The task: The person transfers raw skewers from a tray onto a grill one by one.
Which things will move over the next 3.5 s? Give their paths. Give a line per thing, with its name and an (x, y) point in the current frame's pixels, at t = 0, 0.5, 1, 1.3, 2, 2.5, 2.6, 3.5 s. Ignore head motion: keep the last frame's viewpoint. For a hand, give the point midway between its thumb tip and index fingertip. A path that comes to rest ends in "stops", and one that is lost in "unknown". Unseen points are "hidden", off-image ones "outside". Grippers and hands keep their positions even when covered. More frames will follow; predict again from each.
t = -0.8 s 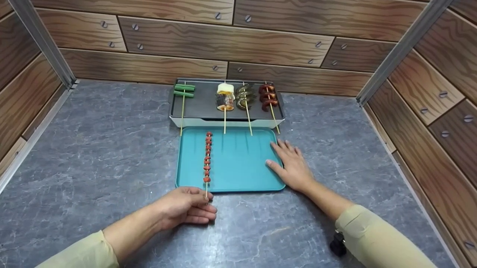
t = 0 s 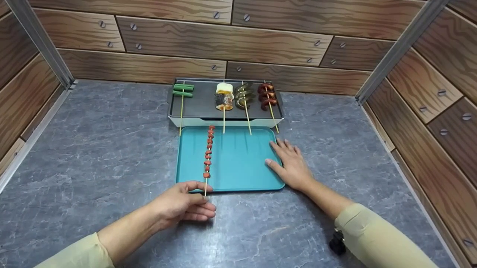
skewer of small red meat pieces: (208, 160) (208, 151) (204, 126) (203, 114) (200, 102) (204, 101) stops
left hand: (218, 197) (217, 192) (214, 168) (213, 153) (214, 133) (218, 130) stops

